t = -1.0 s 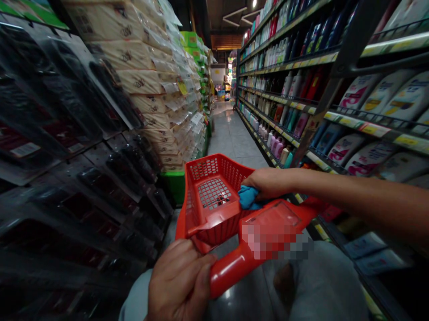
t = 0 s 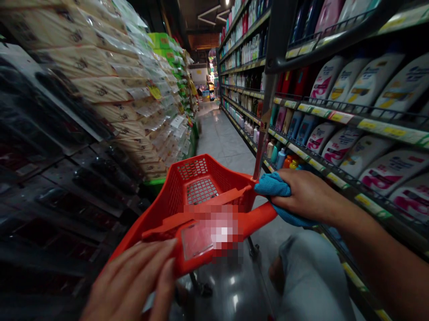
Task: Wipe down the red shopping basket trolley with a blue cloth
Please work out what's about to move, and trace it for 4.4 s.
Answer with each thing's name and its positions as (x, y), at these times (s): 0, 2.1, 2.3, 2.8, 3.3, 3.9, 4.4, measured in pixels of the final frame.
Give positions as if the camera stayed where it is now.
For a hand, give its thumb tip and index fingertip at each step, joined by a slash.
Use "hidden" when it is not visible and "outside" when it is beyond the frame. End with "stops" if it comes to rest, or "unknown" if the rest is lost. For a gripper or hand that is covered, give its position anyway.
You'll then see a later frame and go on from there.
red shopping basket trolley: (201, 207) (222, 186) stops
blue cloth: (278, 192) (244, 194) (244, 182) (242, 198) (241, 199) (231, 225) (220, 222)
left hand: (174, 272)/(180, 249) (227, 236)/(217, 240) (224, 237)/(215, 240) (222, 240)/(213, 244) (219, 237)/(212, 238) (189, 236)/(196, 241) (200, 245)/(212, 238)
right hand: (273, 197)/(272, 193) (236, 188)/(233, 183) (236, 181)/(235, 177) (236, 192)/(236, 187) (237, 194)/(235, 190) (229, 218)/(228, 212) (218, 219)/(219, 212)

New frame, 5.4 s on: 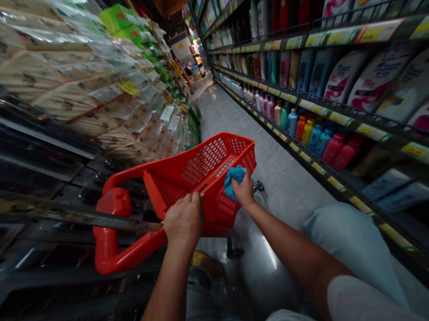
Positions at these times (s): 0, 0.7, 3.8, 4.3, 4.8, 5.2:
red shopping basket trolley: (194, 189) (193, 187) (196, 190) (203, 189) (201, 187) (211, 187)
blue cloth: (233, 181) (233, 188) (283, 181) (275, 199) (269, 211) (269, 225)
left hand: (199, 198)/(197, 204) (196, 201)/(195, 205) (220, 205)/(214, 212) (266, 207)/(256, 213) (265, 211)/(253, 219) (268, 215)/(256, 224)
right hand: (233, 181)/(235, 173) (233, 185)/(237, 177) (275, 175)/(275, 176) (269, 192)/(268, 190) (265, 200)/(264, 197) (266, 217)/(267, 208)

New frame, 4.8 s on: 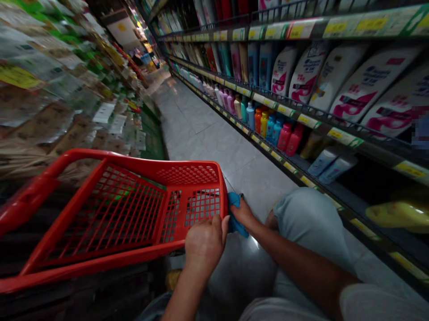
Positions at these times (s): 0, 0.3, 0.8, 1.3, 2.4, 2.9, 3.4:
red shopping basket trolley: (147, 207) (159, 205) (163, 215) (166, 211) (165, 213) (158, 213) (159, 212)
blue cloth: (235, 210) (235, 227) (246, 208) (236, 211) (215, 219) (213, 215) (212, 212)
left hand: (226, 217)/(217, 227) (228, 221)/(219, 232) (233, 256)/(226, 269) (213, 286)/(208, 297) (210, 253)/(208, 250) (199, 239)/(193, 222) (198, 250)/(193, 236)
right hand: (230, 201)/(229, 197) (232, 219)/(232, 209) (243, 197)/(241, 194) unknown

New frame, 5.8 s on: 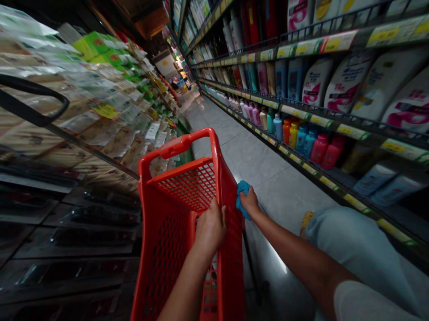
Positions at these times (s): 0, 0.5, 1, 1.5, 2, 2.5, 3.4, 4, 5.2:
red shopping basket trolley: (191, 223) (194, 219) (198, 205) (191, 209) (164, 226) (158, 230) (152, 244) (149, 238) (158, 268)
blue cloth: (243, 197) (251, 172) (251, 157) (258, 138) (224, 172) (210, 165) (218, 173) (222, 186) (238, 216)
left hand: (221, 208)/(218, 209) (227, 211)/(225, 209) (214, 220)/(214, 221) (197, 231)/(201, 229) (214, 226)/(209, 227) (209, 287)/(197, 265) (207, 318)/(191, 285) (196, 288)/(194, 295) outside
right hand: (240, 190)/(239, 186) (248, 166)/(250, 160) (249, 155)/(251, 142) (251, 149)/(256, 144) (221, 173)/(221, 168) (209, 168)/(208, 164) (215, 182)/(216, 176) (211, 197)/(214, 186) (227, 219)/(234, 214)

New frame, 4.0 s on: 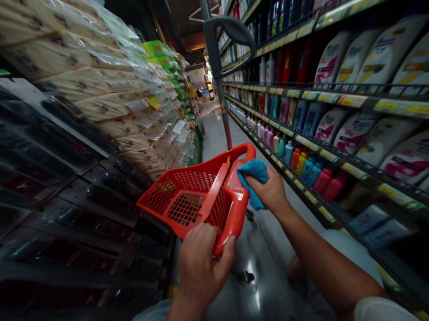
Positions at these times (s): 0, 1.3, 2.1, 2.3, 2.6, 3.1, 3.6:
red shopping basket trolley: (198, 196) (202, 218) (216, 210) (218, 205) (218, 206) (217, 207) (213, 209)
blue cloth: (253, 177) (263, 199) (253, 204) (242, 212) (237, 217) (229, 226) (233, 219)
left hand: (229, 238)/(224, 245) (169, 286)/(171, 255) (257, 245)/(248, 253) (235, 270)/(234, 263) unknown
right hand: (243, 182)/(246, 176) (255, 200)/(260, 198) (245, 199)/(244, 199) (232, 202)/(232, 196) unknown

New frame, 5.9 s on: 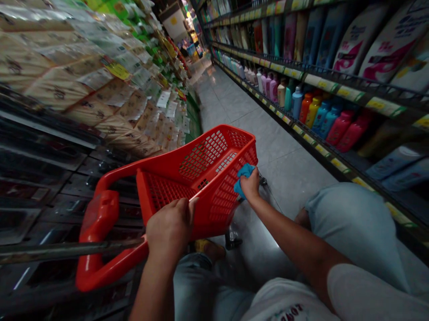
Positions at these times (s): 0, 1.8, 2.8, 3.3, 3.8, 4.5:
red shopping basket trolley: (191, 189) (188, 189) (181, 198) (181, 198) (181, 198) (183, 194)
blue cloth: (244, 178) hidden (240, 202) (242, 210) (256, 195) (248, 163)
left hand: (196, 200)/(188, 209) (216, 183)/(216, 186) (236, 203)/(235, 194) (242, 214)/(240, 202) (238, 192)/(232, 182) (226, 184)/(223, 188)

